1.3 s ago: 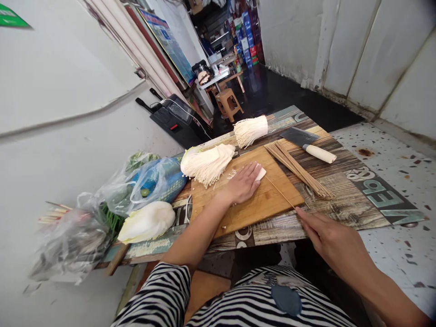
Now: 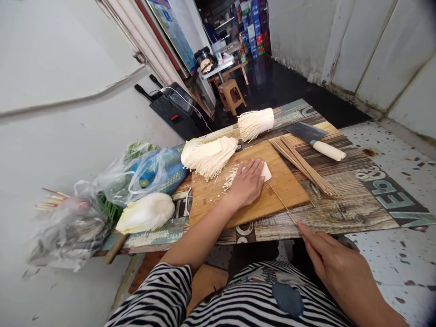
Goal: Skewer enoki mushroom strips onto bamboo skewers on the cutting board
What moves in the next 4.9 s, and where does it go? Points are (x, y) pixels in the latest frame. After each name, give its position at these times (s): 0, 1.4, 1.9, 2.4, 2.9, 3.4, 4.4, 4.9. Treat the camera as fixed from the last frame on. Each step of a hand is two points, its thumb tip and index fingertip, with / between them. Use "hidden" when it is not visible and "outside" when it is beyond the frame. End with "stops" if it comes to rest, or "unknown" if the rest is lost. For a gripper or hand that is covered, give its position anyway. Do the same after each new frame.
bamboo skewer: (283, 204) (283, 204) (281, 203) (280, 202) (279, 200) (277, 201) (272, 195) (268, 193)
right hand: (308, 241)/(299, 223) (307, 238)/(298, 221) (306, 237)/(297, 221) (303, 239)/(295, 221) (299, 235)/(292, 218) (293, 233)/(287, 217) (285, 222)/(277, 209) (276, 215)/(270, 208)

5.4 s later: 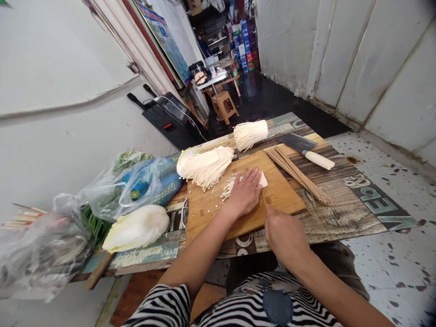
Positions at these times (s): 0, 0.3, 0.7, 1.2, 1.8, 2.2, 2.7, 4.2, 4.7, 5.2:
enoki mushroom strip: (261, 181) (261, 180) (261, 179) (250, 186) (255, 155) (253, 178) (255, 184) (249, 163) (245, 176) (241, 186)
bamboo skewer: (264, 197) (263, 194) (262, 192) (261, 190) (266, 156) (261, 188) (256, 207) (261, 155) (261, 171) (262, 185)
left hand: (261, 185)/(261, 172) (261, 185)/(261, 172) (261, 184)/(262, 172) (239, 182)/(239, 168) (232, 184)/(234, 173) (233, 202)/(227, 179) (255, 219)/(251, 196) (223, 211)/(205, 188) (200, 207)/(209, 184) (206, 206)/(185, 178)
right hand: (272, 218)/(268, 212) (270, 210)/(267, 207) (265, 190)/(263, 195) (257, 194)/(260, 201) (282, 175)/(279, 166) (271, 201)/(268, 192) (277, 219)/(265, 208) (286, 183)/(283, 165) unknown

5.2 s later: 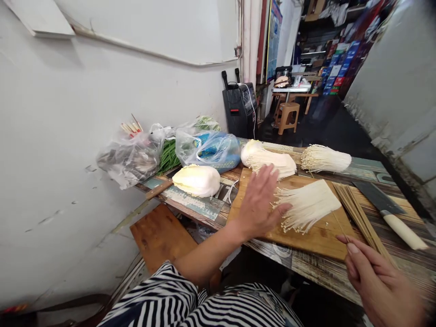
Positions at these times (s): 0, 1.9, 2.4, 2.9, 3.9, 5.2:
enoki mushroom strip: (309, 204) (319, 210) (289, 189) (274, 186) (231, 189) (233, 200)
bamboo skewer: (337, 218) (338, 234) (315, 224) (289, 212) (246, 189) hidden
left hand: (292, 205)/(279, 170) (320, 227)/(308, 194) (301, 206)/(268, 177) (268, 198)/(255, 171) (226, 204)/(224, 183) (282, 164)/(283, 156)
right hand: (346, 246)/(338, 236) (338, 259)/(335, 252) unknown

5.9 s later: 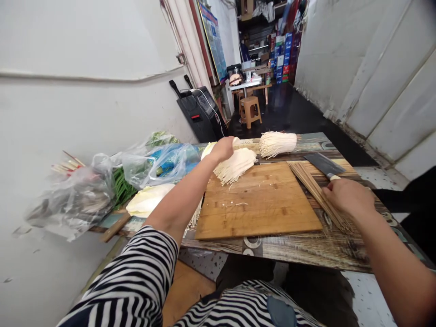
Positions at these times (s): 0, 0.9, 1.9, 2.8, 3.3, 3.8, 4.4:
enoki mushroom strip: (235, 143) (269, 203) (293, 211) (287, 203) stops
bamboo skewer: hidden hidden (327, 128) (310, 243) stops
left hand: (230, 147)/(236, 144) (295, 206)/(298, 193) (303, 228)/(303, 205) (290, 208)/(287, 193) (288, 207)/(286, 192) unknown
right hand: (322, 187)/(330, 193) (317, 191)/(324, 193) (330, 142)/(326, 142) (336, 299)/(327, 270) (333, 298)/(326, 268) (333, 295)/(324, 266) (335, 300)/(325, 272)

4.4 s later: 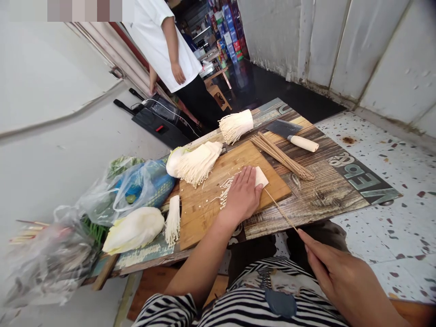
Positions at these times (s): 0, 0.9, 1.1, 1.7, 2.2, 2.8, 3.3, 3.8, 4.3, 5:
right hand: (310, 252)/(298, 230) (308, 249)/(296, 228) (309, 248)/(295, 227) (309, 248)/(294, 228) (308, 249)/(296, 228) (308, 246)/(295, 227) (304, 243)/(292, 225) (304, 242)/(292, 224) (306, 245)/(294, 225) (307, 245)/(293, 226)

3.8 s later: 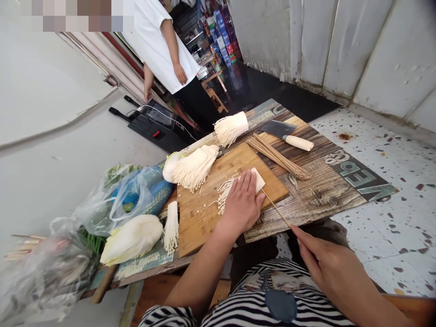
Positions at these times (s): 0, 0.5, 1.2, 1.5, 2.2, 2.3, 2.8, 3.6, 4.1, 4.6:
bamboo skewer: (277, 210) (277, 210) (276, 209) (276, 210) (274, 209) (273, 209) (273, 208) (270, 209) (269, 200) (266, 194)
right hand: (303, 242)/(291, 225) (305, 246)/(293, 226) (306, 246)/(291, 227) (305, 247)/(293, 228) (301, 244)/(289, 226) (300, 243)/(288, 225) (298, 241)/(288, 224) (287, 232)/(278, 221) (292, 228)/(279, 211) (285, 222)/(274, 206)

